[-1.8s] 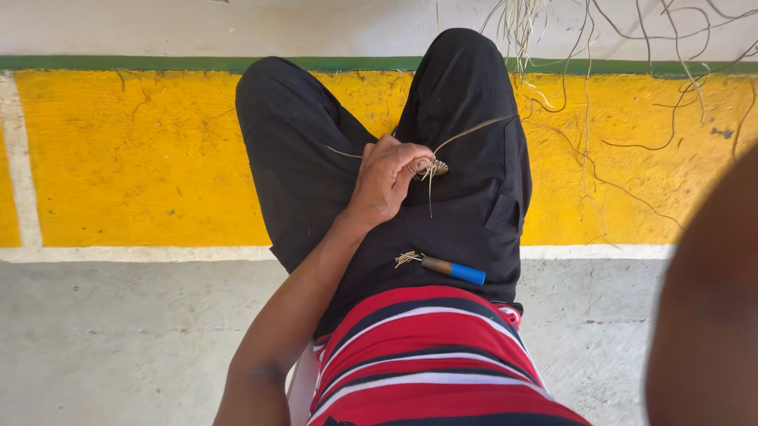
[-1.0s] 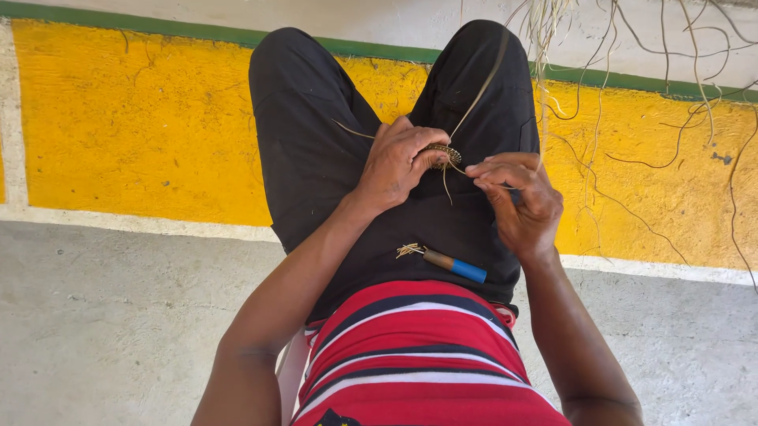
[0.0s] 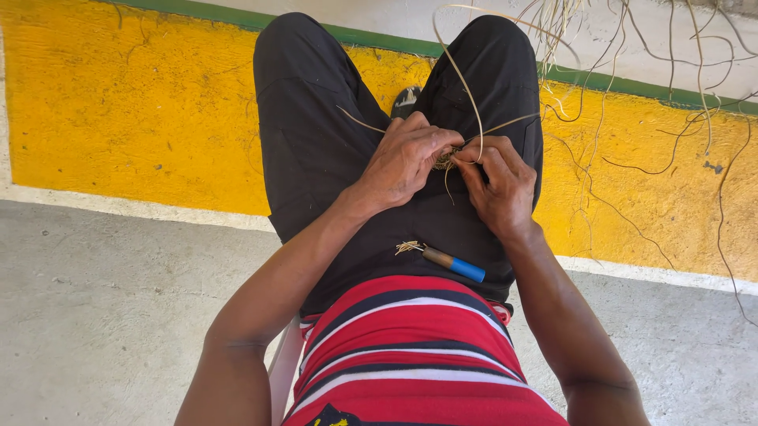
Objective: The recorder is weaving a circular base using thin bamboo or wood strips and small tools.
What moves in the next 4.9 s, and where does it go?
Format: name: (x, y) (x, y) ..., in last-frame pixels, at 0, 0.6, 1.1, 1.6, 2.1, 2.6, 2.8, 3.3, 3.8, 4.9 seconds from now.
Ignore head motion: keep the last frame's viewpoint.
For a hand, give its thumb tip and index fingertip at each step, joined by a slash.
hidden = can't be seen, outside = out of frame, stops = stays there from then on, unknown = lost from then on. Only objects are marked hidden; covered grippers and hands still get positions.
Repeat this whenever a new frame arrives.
small round woven base: (447, 157) (456, 177) (454, 174) (452, 179) (457, 178) (459, 179) (459, 177) (455, 170) (455, 173) (458, 181)
long thin weaving strip: (467, 89) (487, 157) (477, 103) (452, 242) (501, 164) (474, 126) (458, 107) (492, 255) (490, 243) (455, 129)
left hand: (441, 153)/(458, 138) (440, 180)/(469, 159) (451, 181)/(452, 174) (449, 179)/(450, 171) (446, 182)/(452, 173) (449, 182)/(456, 174) (451, 174)/(452, 166) (447, 167)/(454, 160) (448, 170)/(455, 162) (446, 176)/(462, 168)
right hand: (457, 159)/(465, 155) (482, 160)/(481, 150) (467, 156)/(469, 151) (464, 179)/(458, 168) (486, 127)/(484, 128) (482, 116)/(479, 117) (522, 18)/(519, 36) (474, 142)/(470, 140) (490, 101)/(487, 103) (469, 60)/(461, 70)

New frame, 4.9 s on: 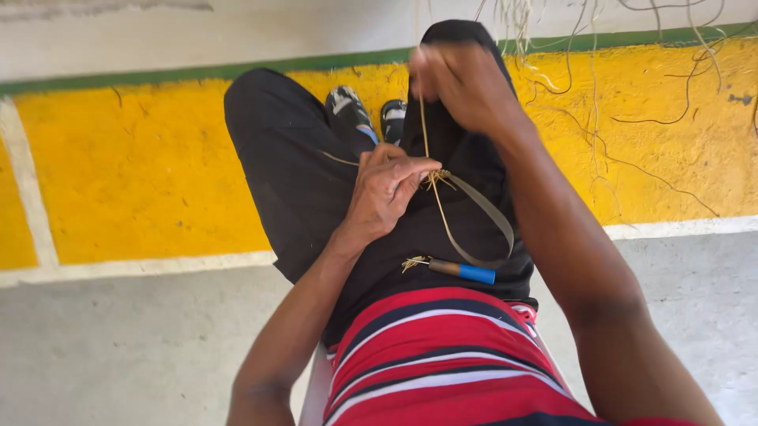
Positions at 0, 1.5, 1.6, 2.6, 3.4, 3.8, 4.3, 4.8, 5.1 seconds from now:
small round woven base: (436, 176) (436, 170) (438, 169) (421, 159) (423, 158) (430, 162) (436, 163) stops
long thin weaving strip: (424, 124) hidden (428, 99) (410, 82) (443, 80) (466, 185) (463, 222) (445, 233) (468, 254)
left hand: (423, 173)/(436, 162) (429, 167)/(427, 157) (430, 163)/(429, 153) (430, 165)/(417, 144) (436, 173)/(428, 137) (431, 171)/(434, 136) (427, 163)/(424, 154) (428, 162)/(430, 152) (434, 165)/(438, 156)

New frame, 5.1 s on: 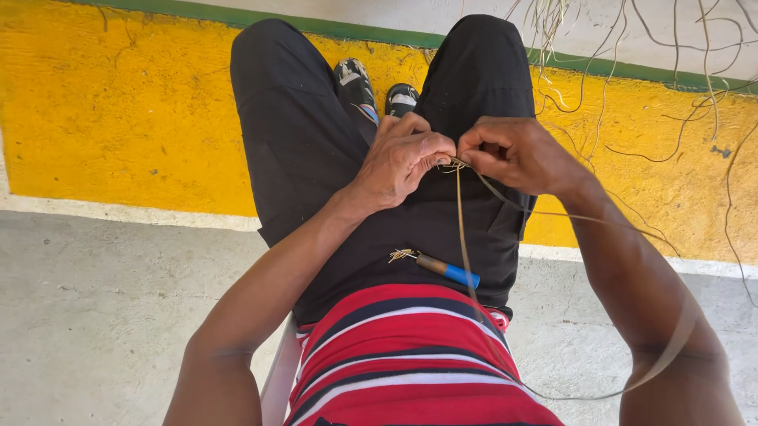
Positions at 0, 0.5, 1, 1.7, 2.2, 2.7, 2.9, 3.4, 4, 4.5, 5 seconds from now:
small round woven base: (451, 163) (452, 159) (451, 160) (447, 156) (447, 164) (454, 173) (452, 176) (444, 160) (432, 154) (426, 146) (432, 153)
long thin weaving strip: (464, 254) (451, 239) (487, 78) (469, 205) (476, 224) (474, 113) (473, 89) (481, 89) (531, 227) (425, 84) (467, 55)
left hand: (448, 162)/(453, 153) (449, 158)/(452, 149) (446, 158)/(450, 154) (449, 159)/(446, 139) (443, 156)/(444, 155) (451, 162)/(453, 160) (443, 169)/(449, 166) (442, 150)/(443, 146) (436, 120)/(422, 139) (434, 113)/(410, 134) (440, 160)/(436, 138)
right hand: (467, 156)/(464, 150) (465, 154)/(465, 152) (530, 14)/(529, 16) (506, 103)/(500, 100) (484, 105)/(476, 97) (496, 41)/(488, 54) (518, 9)/(512, 16) (557, 36)/(562, 16) (454, 146)/(444, 148) (683, 173)/(679, 175) (450, 147)/(456, 141)

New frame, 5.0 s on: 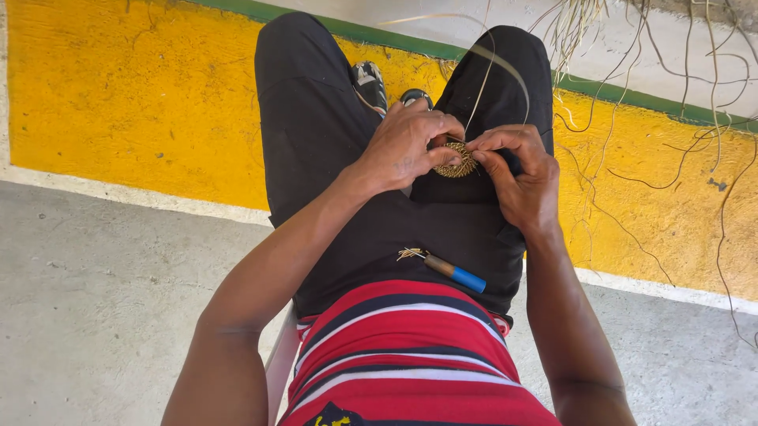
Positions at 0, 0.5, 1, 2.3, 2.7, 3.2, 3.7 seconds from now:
small round woven base: (454, 157) (453, 161) (453, 166) (430, 152) (454, 167) (459, 164) (461, 168)
long thin weaving strip: (503, 65) (484, 82) (453, 125) (528, 149) (488, 101) (495, 242) (491, 109)
left hand: (462, 165)/(459, 144) (462, 164)/(466, 138) (457, 166)/(476, 134) (428, 153)/(442, 127) (451, 161)/(456, 154) (459, 162)/(464, 155) (456, 167)/(473, 158)
right hand: (475, 152)/(483, 147) (469, 154)/(477, 150) (467, 165)/(473, 153) (582, 87)/(591, 72) (469, 172)/(473, 163) (492, 124)/(485, 121) (502, 151)/(500, 131)

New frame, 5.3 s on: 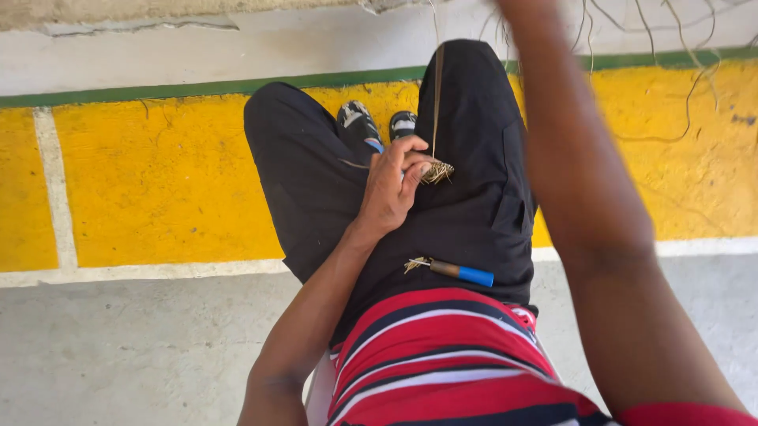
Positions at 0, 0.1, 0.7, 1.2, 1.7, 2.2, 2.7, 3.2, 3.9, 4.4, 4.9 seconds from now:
small round woven base: (436, 172) (435, 174) (428, 187) (428, 184) (424, 177) (421, 180) (447, 189) (424, 191) (437, 181) (444, 182) (445, 183)
long thin weaving strip: hidden (460, 101) (426, 128) (560, 187) (438, 107) (439, 114) (464, 94) (463, 113) (479, 229) (482, 240) (486, 267)
left hand: (423, 170)/(430, 156) (424, 164)/(428, 156) (428, 169)/(427, 169) (423, 153)/(413, 174) (429, 181)/(422, 160) (430, 183)/(428, 159) (433, 191)/(436, 167) (408, 191)/(410, 167) (427, 177)/(432, 172) (440, 180)/(446, 170) (438, 180)/(449, 170)

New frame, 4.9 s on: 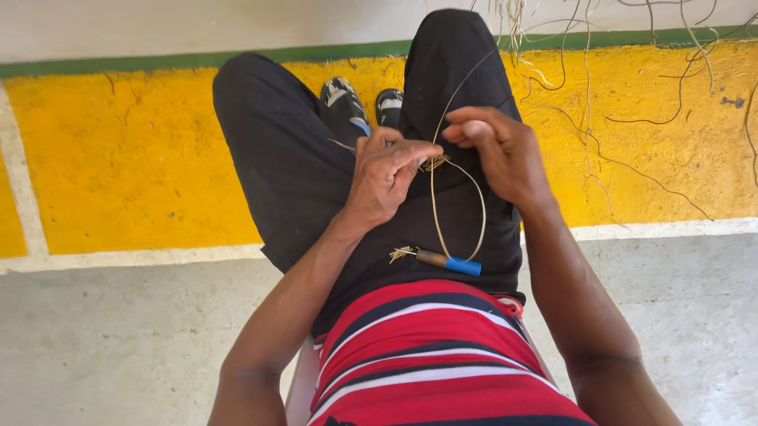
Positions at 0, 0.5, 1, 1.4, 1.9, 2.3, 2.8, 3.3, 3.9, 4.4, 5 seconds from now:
small round woven base: (435, 162) (440, 165) (434, 165) (435, 167) (421, 154) (417, 173) (410, 143) (413, 146) (416, 150) (418, 151) (412, 160)
long thin weaving strip: (474, 252) (440, 81) (449, 194) (440, 95) (563, 232) (521, 236) (459, 137) (394, 99) (425, 60) (422, 63) (413, 116)
left hand: (427, 159)/(439, 148) (429, 160)/(442, 150) (428, 163)/(443, 154) (425, 165)/(439, 156) (413, 146)/(416, 142) (420, 155)/(413, 156) (401, 118)/(382, 146) (411, 144)/(407, 130) (417, 149)/(413, 132) (418, 150)/(416, 133) (412, 156)/(419, 131)
right hand: (463, 127)/(454, 115) outside/(437, 2) (447, 73)/(442, 81) outside (534, 128)/(528, 97) (435, 159)/(431, 161) (504, 169)/(498, 158) (438, 131)/(444, 126) (434, 146)/(439, 141) (433, 146)/(439, 140) (424, 153)/(422, 144)

